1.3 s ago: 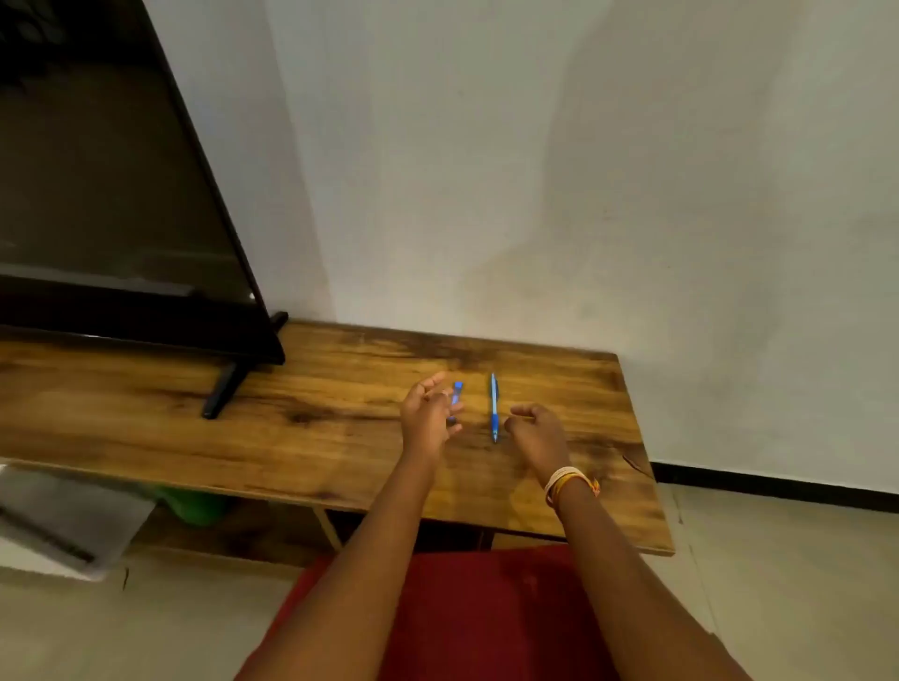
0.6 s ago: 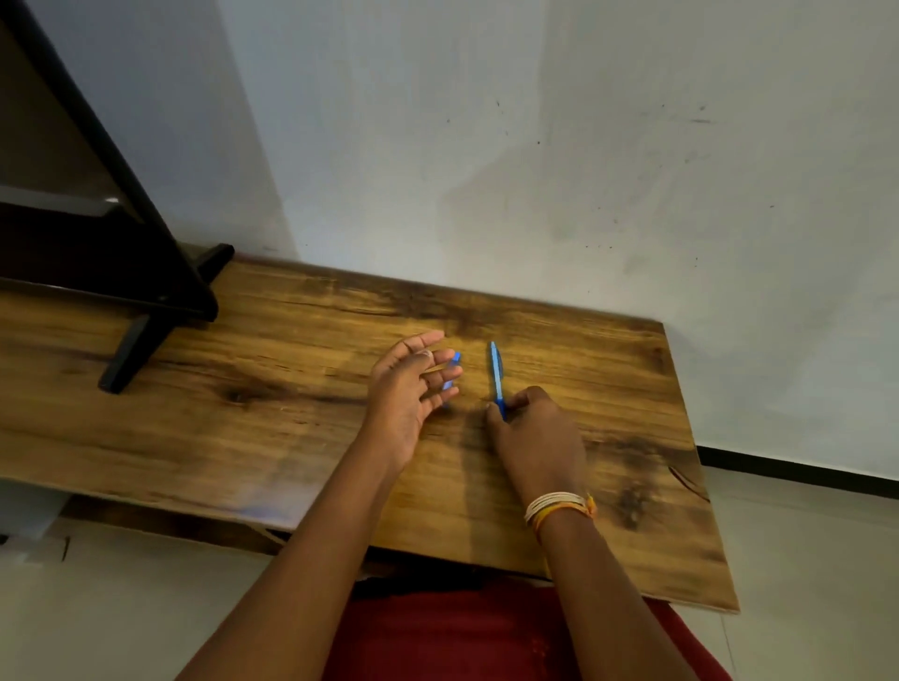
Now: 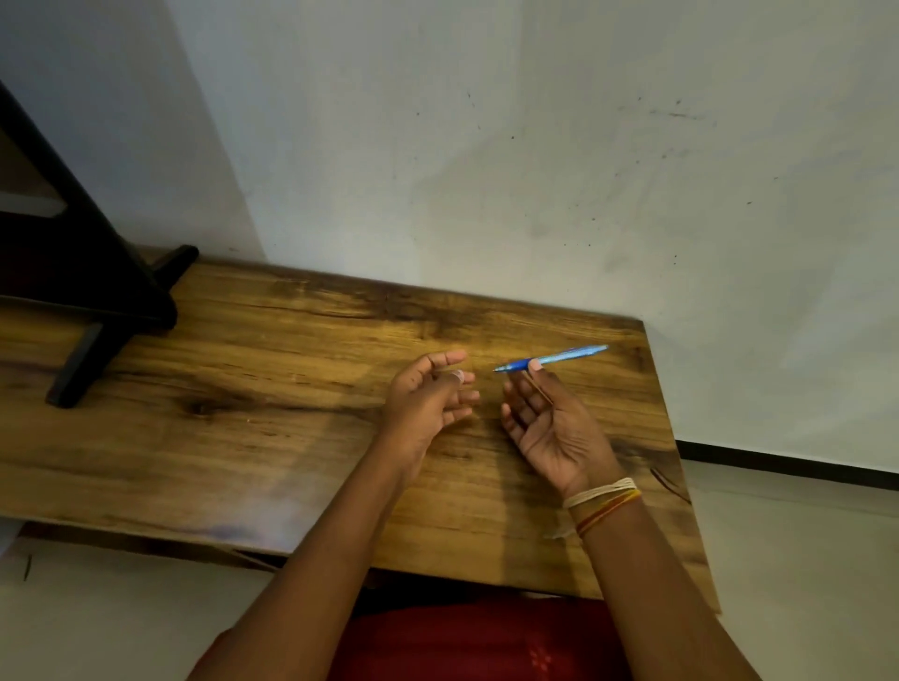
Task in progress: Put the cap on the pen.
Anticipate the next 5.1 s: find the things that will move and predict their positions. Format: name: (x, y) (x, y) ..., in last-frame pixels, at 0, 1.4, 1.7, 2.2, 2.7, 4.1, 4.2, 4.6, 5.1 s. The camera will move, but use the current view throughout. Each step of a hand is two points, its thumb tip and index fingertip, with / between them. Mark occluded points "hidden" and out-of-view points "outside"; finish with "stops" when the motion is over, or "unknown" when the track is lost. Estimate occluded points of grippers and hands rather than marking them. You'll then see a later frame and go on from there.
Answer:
blue mechanical pencil: (551, 359) (478, 377) (461, 377) (469, 378) (470, 379) (488, 385) stops
translucent pencil end cap: (600, 348) (532, 384) hidden hidden hidden (583, 404) stops
tiny white pencil eraser: hidden hidden (517, 377) (523, 386) (525, 388) (611, 406) stops
left hand: (461, 375)/(468, 357) (498, 372)/(504, 373) (480, 369)/(488, 368) (489, 374)/(494, 374) (491, 374)/(495, 373) (507, 382)/(513, 384) stops
right hand: (523, 363)/(518, 365) (535, 386)/(528, 384) (554, 381)/(548, 380) (589, 391)/(592, 387) (587, 393)/(596, 387) (614, 400)/(613, 401) (611, 403)/(610, 402) (624, 400)/(622, 402) (519, 409)/(521, 394)

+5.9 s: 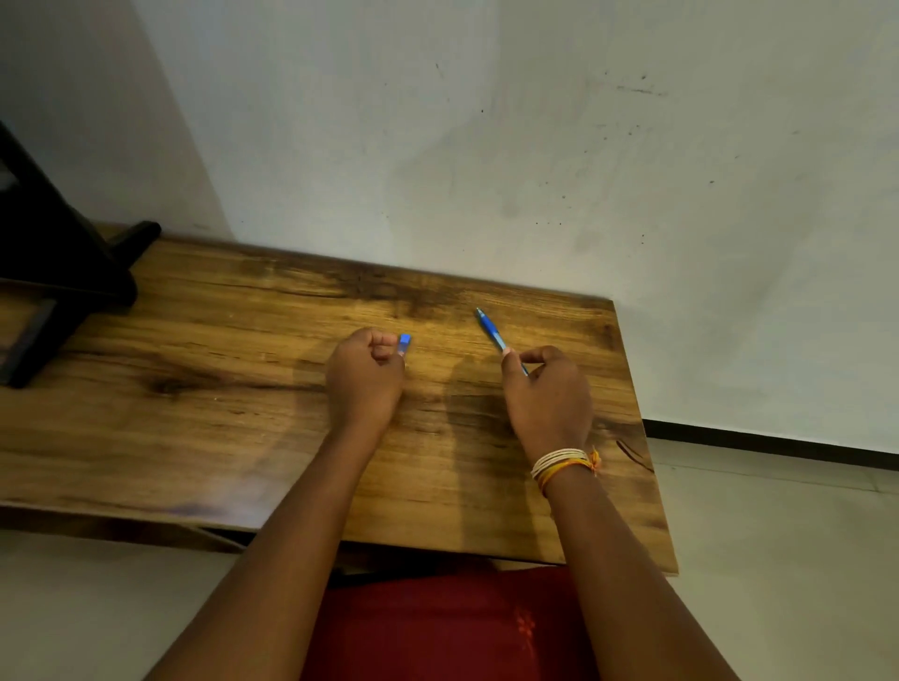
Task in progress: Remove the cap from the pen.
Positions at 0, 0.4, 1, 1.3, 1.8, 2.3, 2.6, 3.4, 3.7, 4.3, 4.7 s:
translucent purple lead case: (400, 352) (413, 363) (397, 345) (393, 347) (394, 350) (386, 346) (383, 347) (390, 345) (390, 344) (384, 347) (376, 342)
small blue lead case cap: (405, 340) (438, 350) (430, 348) (435, 350) (442, 355) (449, 359) stops
left hand: (395, 350)/(396, 341) (415, 364)/(410, 363) (394, 337)/(389, 332) (391, 332)/(396, 339) (391, 333)/(396, 343) (384, 331)/(380, 336) (380, 332)/(372, 339) (390, 328)/(390, 333) (390, 326)/(385, 327) (382, 329)/(382, 335) (375, 327)/(374, 331)
right hand: (512, 346)/(522, 350) (459, 357)/(456, 361) (428, 348)/(419, 347) (425, 347)/(422, 347) (429, 350)/(421, 351) (453, 351)/(452, 352) (453, 343)/(455, 349) (419, 354)/(407, 355) (428, 362)/(404, 360) (412, 369)/(409, 355) (426, 357)/(426, 348)

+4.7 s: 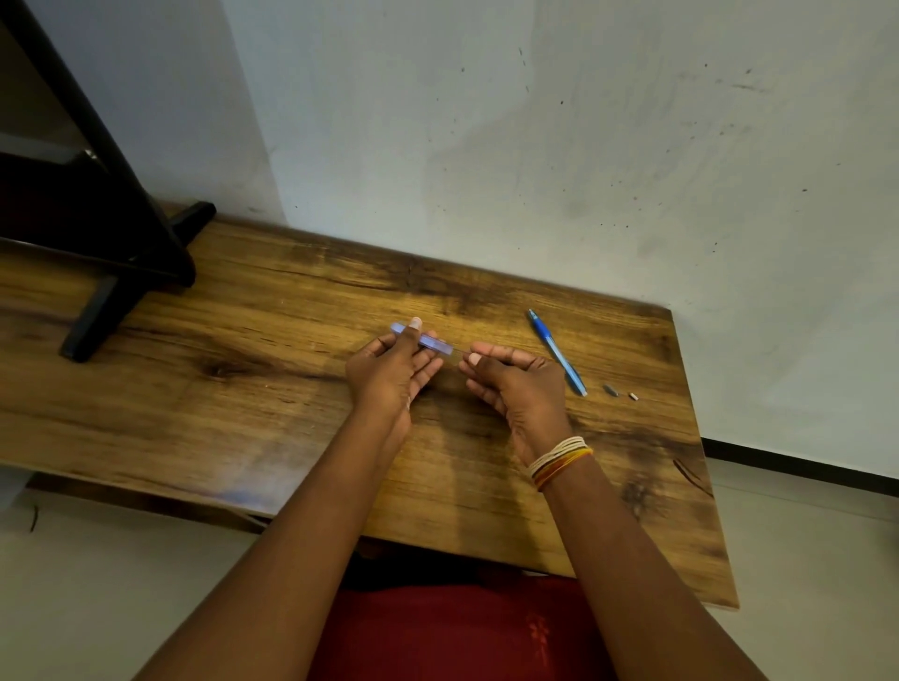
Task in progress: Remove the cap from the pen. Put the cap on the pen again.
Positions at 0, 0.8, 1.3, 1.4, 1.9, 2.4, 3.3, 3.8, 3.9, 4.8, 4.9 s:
blue mechanical pencil: (558, 352) (558, 352) (558, 352) (558, 352) (558, 352) (559, 353) (478, 311) (449, 326) (449, 326) (461, 323) (470, 329)
translucent purple lead case: (423, 338) (444, 362) (453, 364) stops
left hand: (420, 322)/(418, 326) (438, 341)/(435, 345) (473, 337)/(473, 342) (505, 349)/(505, 357) (575, 351)/(556, 371) (562, 362)/(557, 373) (497, 298)/(503, 316) (470, 305)/(478, 321) (471, 306)/(479, 322) (493, 312)/(497, 323) (500, 316)/(504, 326)
right hand: (471, 357)/(471, 347) (517, 356)/(516, 348) (560, 360)/(572, 355) (586, 362)/(597, 360) (646, 368)/(645, 363) (644, 364)/(642, 356) (573, 335)/(569, 320) (548, 336)/(544, 319) (548, 338)/(546, 320) (537, 333)/(549, 311) (534, 335)/(550, 306)

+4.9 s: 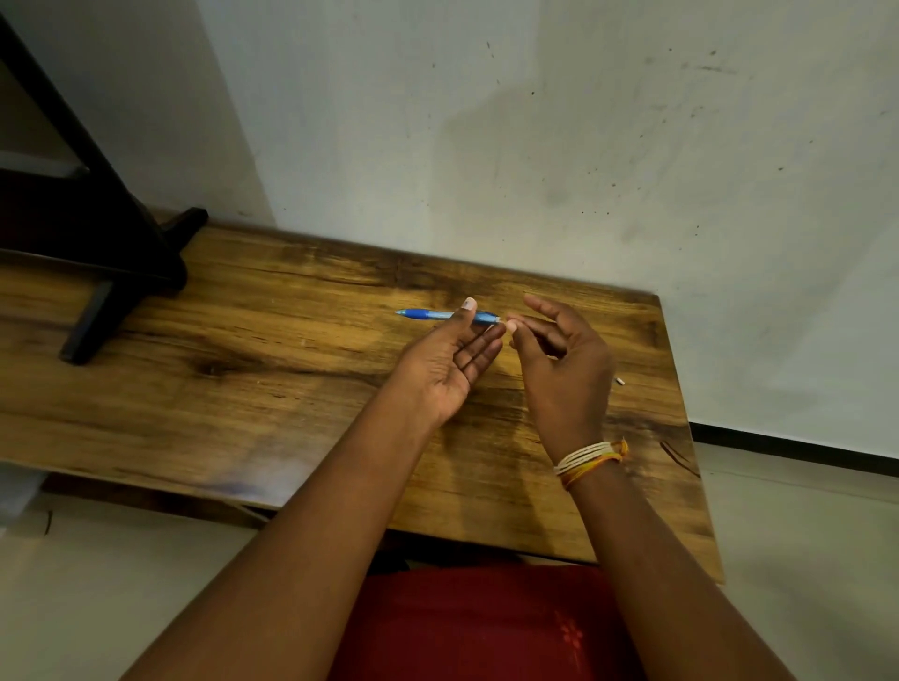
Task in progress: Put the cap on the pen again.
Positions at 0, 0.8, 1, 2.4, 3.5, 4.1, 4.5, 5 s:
blue mechanical pencil: (448, 316) (510, 325) (538, 332) (486, 325) (499, 329) (493, 335) (484, 331) (493, 332)
translucent pencil end cap: (597, 375) (597, 375) (597, 375) hidden hidden hidden (555, 340) (554, 337)
tiny white pencil eraser: (620, 381) (620, 381) (620, 381) (548, 329) (565, 339) (557, 340) (549, 338) hidden
left hand: (482, 304)/(486, 314) (529, 312)/(537, 331) (553, 320)/(560, 339) (519, 316)/(523, 326) (532, 325)/(526, 326) (527, 330)/(528, 336) (519, 327)/(516, 330) (529, 328)/(526, 332)
right hand: (515, 322)/(530, 292) (616, 359)/(613, 342) (639, 372)/(638, 356) (556, 331)/(549, 323) (567, 339)/(564, 335) (595, 370)/(597, 370) (561, 341)/(551, 327) (559, 341)/(560, 334)

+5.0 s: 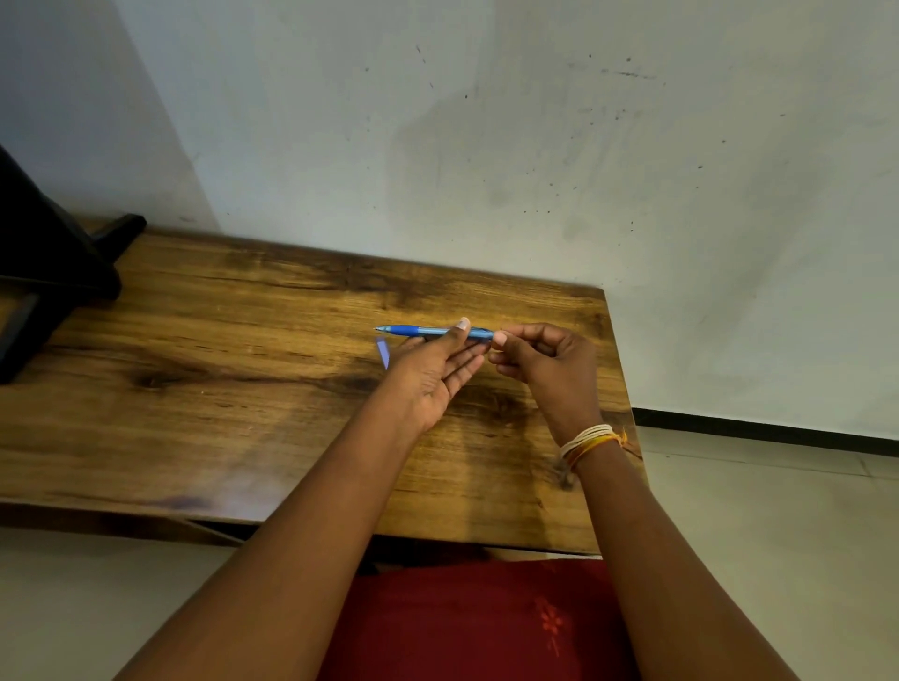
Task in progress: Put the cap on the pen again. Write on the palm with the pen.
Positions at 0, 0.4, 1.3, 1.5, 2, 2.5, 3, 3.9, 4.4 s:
blue mechanical pencil: (437, 331) (436, 332) (534, 336) (540, 327) (555, 342) (547, 349) (541, 347) (550, 353) (559, 354)
translucent pencil end cap: (493, 334) (519, 324) (583, 301) (575, 276) (590, 295) (584, 304) (574, 294) (583, 303) (608, 309)
left hand: (471, 326)/(471, 331) (468, 323)/(470, 330) (430, 344)/(459, 348) (432, 346)/(466, 358) (458, 354)/(499, 392) (455, 357)/(495, 396) (463, 359)/(502, 398) stops
right hand: (500, 337)/(502, 331) (492, 335)/(491, 331) (566, 298)/(562, 274) (584, 271)/(526, 297) (595, 281)/(572, 342) (589, 289)/(568, 345) (581, 277)/(558, 346) (589, 286)/(569, 349) (613, 295)/(582, 352)

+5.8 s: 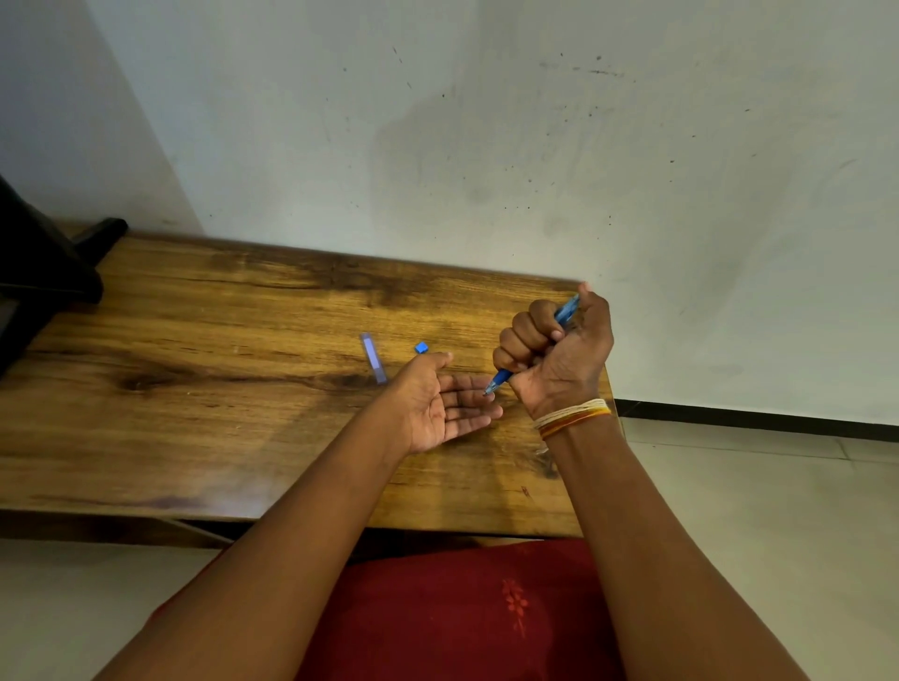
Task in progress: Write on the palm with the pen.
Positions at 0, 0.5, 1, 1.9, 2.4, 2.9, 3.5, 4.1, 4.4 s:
blue mechanical pencil: (535, 343) (536, 343) (517, 333) (517, 334) (527, 336) (545, 346) (548, 346) (522, 337) (515, 337)
translucent pencil end cap: (576, 299) (583, 297) (547, 286) (544, 284) (564, 292) (599, 316) (602, 314) (549, 286) (542, 286)
right hand: (579, 286)/(557, 340) (587, 285)/(559, 340) (549, 269)/(535, 332) (545, 266)/(533, 334) (567, 276)/(544, 336) (602, 302)/(575, 346) (606, 303)/(575, 346) (547, 269)/(537, 334) (540, 267)/(533, 335)

